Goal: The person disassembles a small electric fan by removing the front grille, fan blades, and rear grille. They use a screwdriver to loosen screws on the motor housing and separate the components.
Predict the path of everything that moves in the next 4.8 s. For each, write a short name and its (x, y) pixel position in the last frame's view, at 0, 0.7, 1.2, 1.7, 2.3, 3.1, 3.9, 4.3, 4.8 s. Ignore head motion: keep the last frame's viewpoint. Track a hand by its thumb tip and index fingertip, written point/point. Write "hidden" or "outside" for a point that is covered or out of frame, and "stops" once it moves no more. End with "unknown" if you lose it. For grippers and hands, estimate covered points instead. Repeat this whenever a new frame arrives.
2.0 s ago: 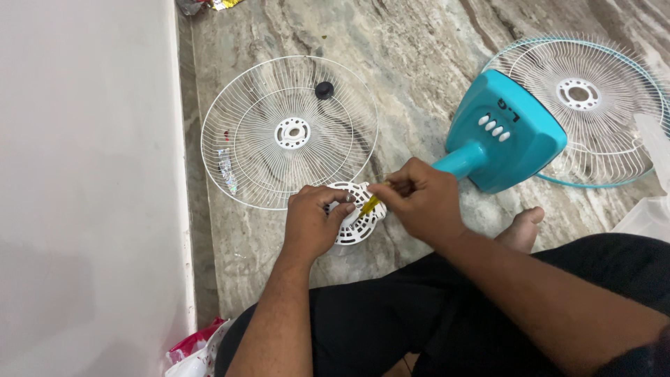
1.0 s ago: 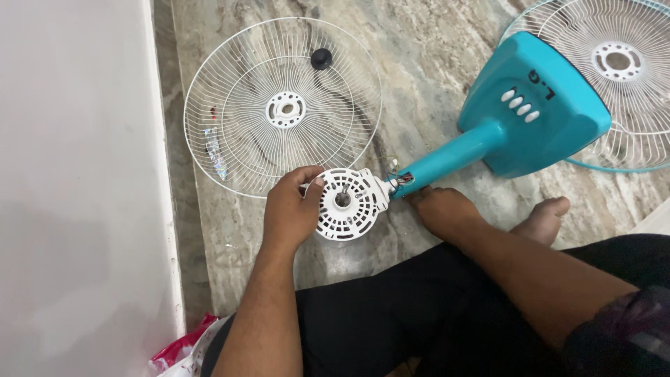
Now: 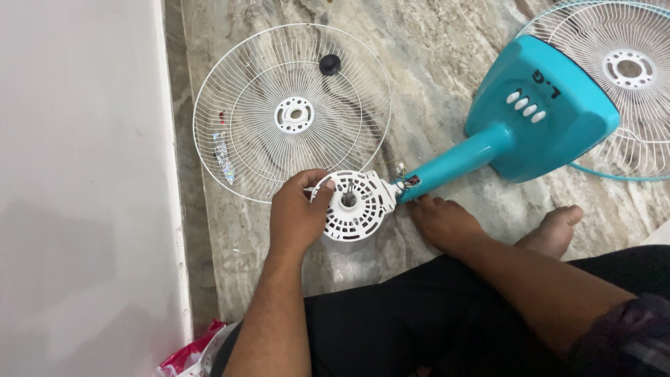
left hand: (331, 183)/(326, 173) (337, 185)/(327, 171) (331, 178)/(325, 165) (334, 192)/(363, 207) (345, 202)/(335, 200) (349, 221)/(338, 207) (349, 223)/(336, 208) (351, 221)/(336, 210) (355, 219)/(336, 213)
right hand: (425, 222)/(412, 200) (448, 224)/(443, 222) (435, 232)/(431, 224) (361, 231)/(354, 223) (398, 183)/(397, 176) (364, 217)/(362, 212) (364, 221)/(363, 213) (361, 216)/(361, 209) (392, 196)/(378, 185)

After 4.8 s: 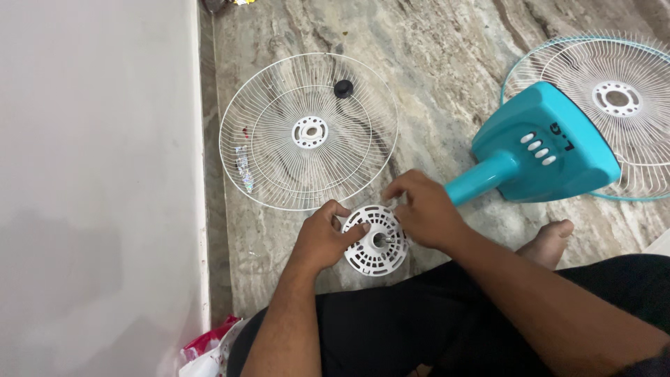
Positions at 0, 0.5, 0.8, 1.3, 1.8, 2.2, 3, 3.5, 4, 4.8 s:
yellow-handled screwdriver: hidden (410, 187) (390, 198) (391, 202) (381, 208) stops
left hand: (368, 230)/(349, 223) (365, 227)/(349, 222) (365, 228)/(350, 222) (366, 226)/(351, 222) (362, 219)/(349, 218) (362, 219)/(349, 218) (363, 220)/(348, 221) (363, 215)/(349, 219) stops
right hand: (404, 209)/(390, 198) (423, 180)/(426, 158) (400, 195)/(403, 177) (398, 199)/(404, 174) (380, 205)/(385, 192) (386, 198)/(390, 185) (382, 208)/(378, 190) (395, 212)/(396, 194) (385, 206)/(381, 191) (390, 199)/(387, 182)

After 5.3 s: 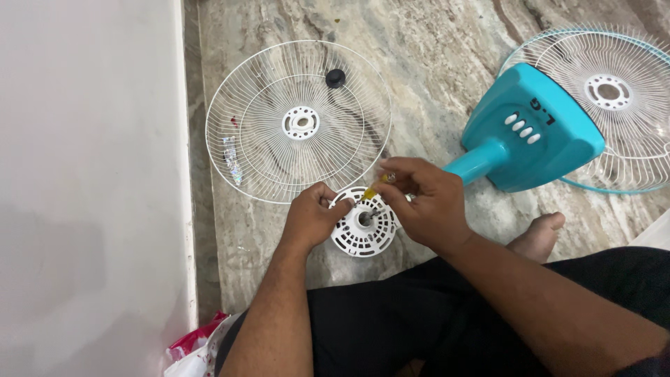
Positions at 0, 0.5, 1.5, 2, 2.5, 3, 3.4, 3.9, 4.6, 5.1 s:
yellow-handled screwdriver: (372, 192) (371, 192) (467, 210) (457, 209) (456, 205) (455, 206) (456, 207) (455, 206) (455, 206) (449, 197)
left hand: (350, 204)/(337, 209) (350, 203)/(337, 207) (301, 209)/(306, 190) (325, 211)/(328, 204) (336, 219)/(337, 211) (339, 218)/(342, 210) (341, 223)/(342, 214) (336, 227)/(346, 218) (342, 234)/(343, 220) (343, 222)/(328, 196)
right hand: (378, 185)/(381, 167) (370, 184)/(390, 176) (460, 187)/(461, 182) (453, 185)/(456, 180) (455, 180)/(457, 175) (453, 181)/(456, 177) (453, 181)/(456, 177) (453, 181)/(455, 176) (452, 181)/(454, 177) (457, 179)/(465, 164)

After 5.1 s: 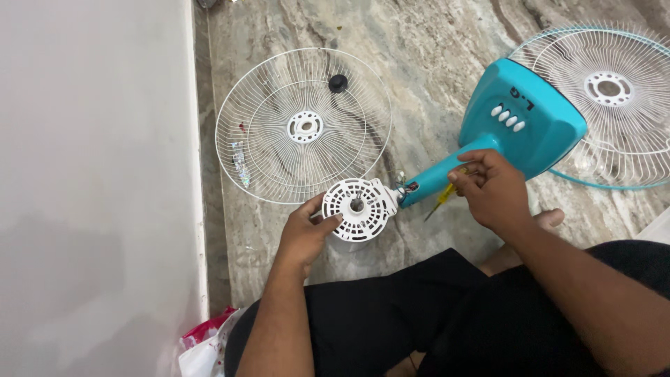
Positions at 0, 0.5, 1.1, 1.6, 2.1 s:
yellow-handled screwdriver: (445, 195) (366, 207) (360, 205) (351, 204) (378, 291)
left hand: (341, 222)/(327, 196) (347, 226)/(339, 203) stops
right hand: (452, 177)/(460, 162) (371, 203)/(380, 187) (361, 195)/(370, 182) (360, 208)/(352, 190) (355, 254)/(344, 242)

